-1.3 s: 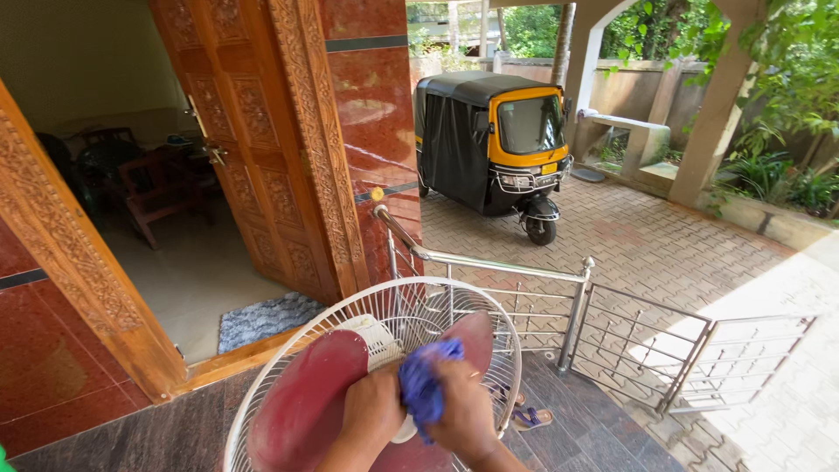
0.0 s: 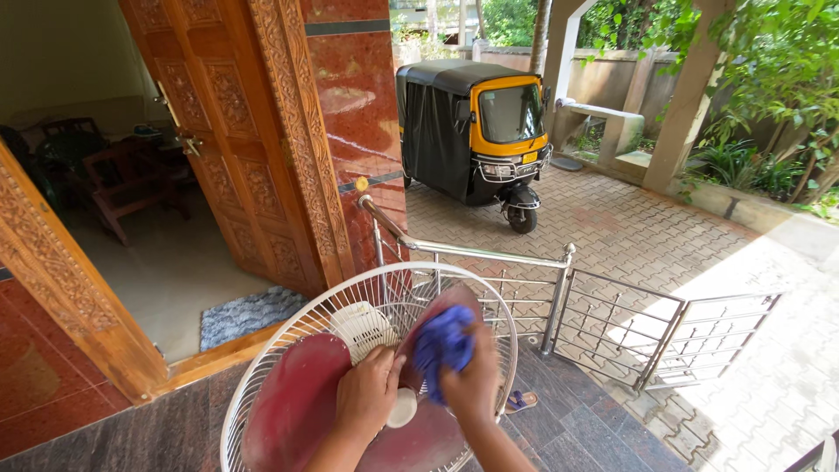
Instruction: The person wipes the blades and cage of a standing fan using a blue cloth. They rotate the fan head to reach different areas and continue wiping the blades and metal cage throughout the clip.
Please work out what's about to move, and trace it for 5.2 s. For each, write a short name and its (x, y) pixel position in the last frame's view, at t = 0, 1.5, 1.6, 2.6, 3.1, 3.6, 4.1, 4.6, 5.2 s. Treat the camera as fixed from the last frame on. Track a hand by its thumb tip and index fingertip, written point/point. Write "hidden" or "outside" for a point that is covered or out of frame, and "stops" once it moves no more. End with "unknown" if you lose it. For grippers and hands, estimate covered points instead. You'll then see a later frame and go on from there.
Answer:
blue cloth: (442, 345) (439, 342) (419, 354) (412, 329) (425, 345) (486, 366) (414, 317) (358, 365) (499, 397)
left hand: (400, 358)/(394, 364) (390, 345)/(384, 355) (390, 345)/(385, 351) (386, 351)/(388, 345) (384, 350)/(380, 352) (348, 386)/(346, 368) (353, 393)/(353, 377) (353, 401)/(362, 393) (424, 428)/(412, 411)
right hand: (450, 352)/(460, 331) (448, 352)/(456, 330) (426, 385)/(417, 357) (426, 361)/(410, 334) (428, 348)/(439, 324) (489, 362)/(509, 352) (420, 333)/(430, 299) (372, 408)/(348, 373) (501, 390)/(518, 385)

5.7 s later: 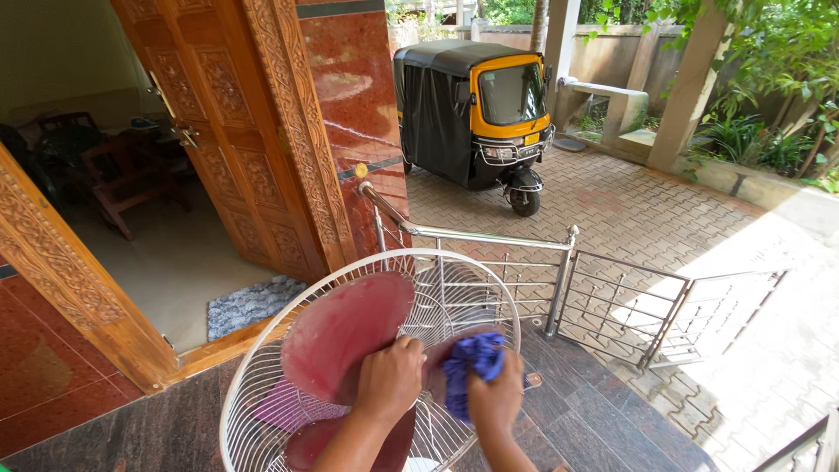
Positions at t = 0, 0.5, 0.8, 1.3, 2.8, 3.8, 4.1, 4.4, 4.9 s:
blue cloth: (471, 366) (435, 340) (413, 328) (425, 319) (405, 312) (386, 294) (373, 320) (392, 322) (388, 333)
left hand: (424, 355)/(416, 358) (402, 350)/(394, 354) (387, 349)/(384, 346) (393, 343)/(373, 349) (369, 349)/(364, 340) (379, 343)/(371, 338) (380, 351)/(373, 339) (380, 350)/(375, 339) (373, 347)/(372, 336)
right hand: (472, 374)/(485, 353) (449, 367)/(451, 329) (426, 351)/(423, 319) (424, 321)/(436, 297) (416, 336)/(416, 298) (400, 314)/(397, 280) (393, 345)/(382, 310) (401, 342)/(396, 310) (402, 357)/(397, 323)

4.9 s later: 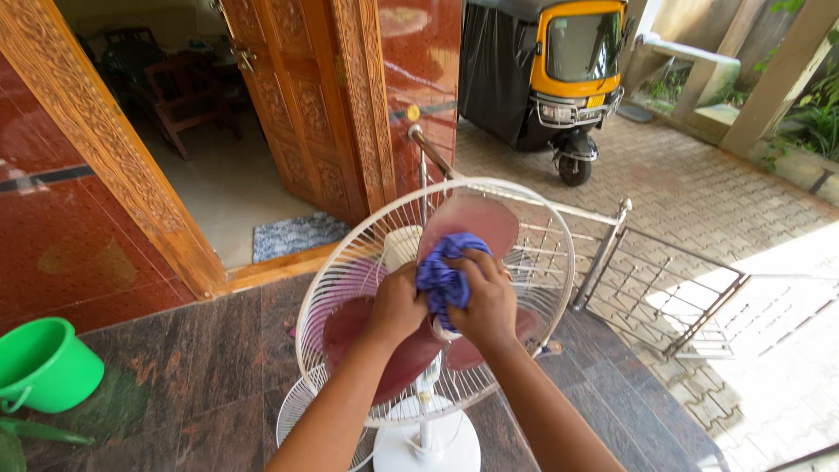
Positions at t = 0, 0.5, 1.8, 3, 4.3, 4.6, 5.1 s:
blue cloth: (447, 273) (472, 256) (470, 287) (417, 348) (437, 377) stops
standing fan head with maroon blades: (434, 312) (435, 312) (435, 307) (451, 312) stops
left hand: (428, 285)/(428, 275) (430, 286)/(424, 276) (430, 280)/(427, 272) (425, 345)/(408, 317) (456, 314)/(440, 326) (455, 312)/(441, 328) (450, 309)/(445, 311)
right hand: (458, 298)/(458, 264) (475, 262)/(489, 236) (474, 295)/(483, 268) (473, 338)/(490, 340) (466, 343)/(496, 338) (464, 342)/(490, 344) (455, 357)/(491, 331)

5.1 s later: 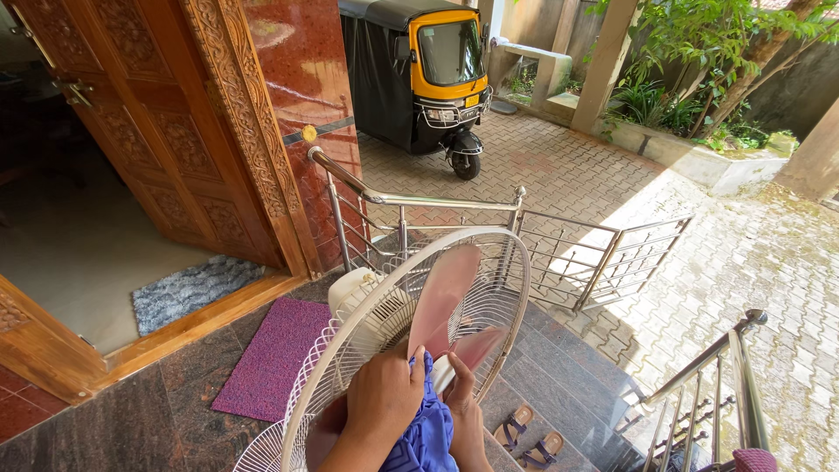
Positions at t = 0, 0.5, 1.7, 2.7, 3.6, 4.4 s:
blue cloth: (425, 426) (426, 420) (423, 409) (421, 313) (401, 328) (444, 298)
standing fan head with maroon blades: (422, 351) (425, 351) (420, 351) (408, 345) (420, 356) (414, 367)
left hand: (423, 351)/(416, 353) (424, 349)/(416, 354) (417, 352)/(402, 368) (389, 361)/(383, 334) (392, 353)/(383, 345) (400, 336)/(383, 339)
right hand: (429, 393)/(459, 355) (445, 378)/(457, 360) (440, 370)/(458, 351) (410, 345)/(418, 308) (410, 340)/(403, 276) (442, 283)/(443, 253)

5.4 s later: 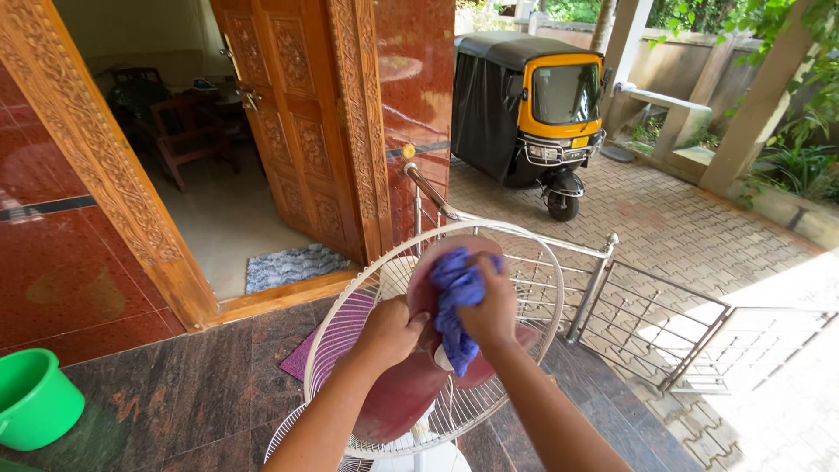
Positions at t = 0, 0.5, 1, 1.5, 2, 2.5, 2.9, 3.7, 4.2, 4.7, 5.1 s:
blue cloth: (456, 299) (462, 299) (442, 309) (466, 308) (428, 304) (465, 301) (459, 318) (537, 349) (510, 344) (496, 327) (481, 299)
standing fan head with maroon blades: (435, 341) (429, 345) (427, 343) (426, 348) (428, 346) (426, 352) (421, 353) (432, 349) (423, 344) (425, 346) (430, 348)
left hand: (424, 315)/(420, 315) (430, 315)/(423, 311) (432, 313)/(427, 312) (426, 318)/(414, 321) (423, 322)/(419, 320) (424, 324)/(413, 325) (413, 327)/(399, 335) (459, 390)/(455, 364) (449, 366)/(449, 358) (440, 367)/(443, 356) (440, 373)/(445, 357)
right hand: (460, 295)/(467, 260) (469, 304)/(467, 271) (447, 321)/(449, 292) (473, 290)/(485, 265) (433, 319)/(434, 293) (473, 282)/(483, 264) (467, 319)/(475, 285) (567, 332)/(572, 327) (528, 331)/(549, 324) (496, 333)/(521, 309) (470, 319)/(477, 294)

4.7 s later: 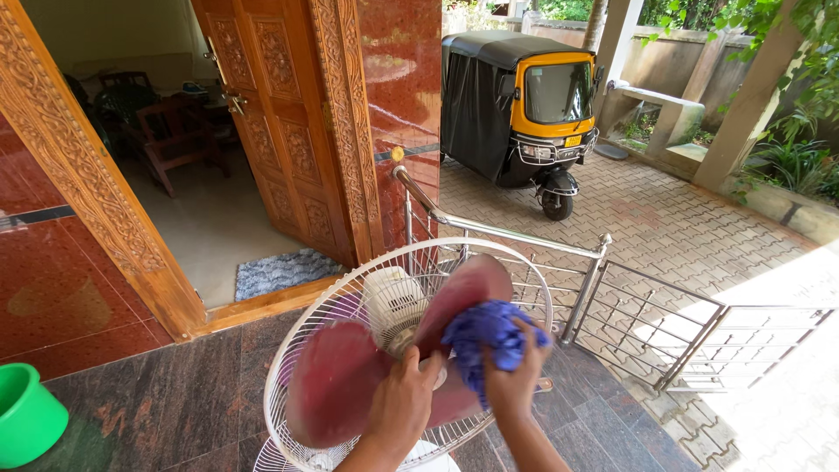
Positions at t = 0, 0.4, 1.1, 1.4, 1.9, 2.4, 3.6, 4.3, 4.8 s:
blue cloth: (485, 338) (468, 310) (428, 283) (422, 292) (428, 315) (453, 314) (420, 326) (454, 306) (422, 321)
left hand: (428, 381)/(431, 369) (428, 387)/(432, 370) (422, 381)/(431, 366) (421, 380)/(431, 363) (427, 379)/(427, 366) (424, 380)/(430, 367) (438, 370)/(436, 365) (438, 367)/(433, 362) (441, 358)/(436, 355)
right hand: (485, 344)/(509, 319) (457, 331)/(463, 305) (411, 303)/(413, 275) (412, 315)/(418, 286) (436, 328)/(437, 302) (453, 320)/(454, 297) (427, 342)/(423, 322) (443, 321)/(473, 280) (430, 329)/(432, 295)

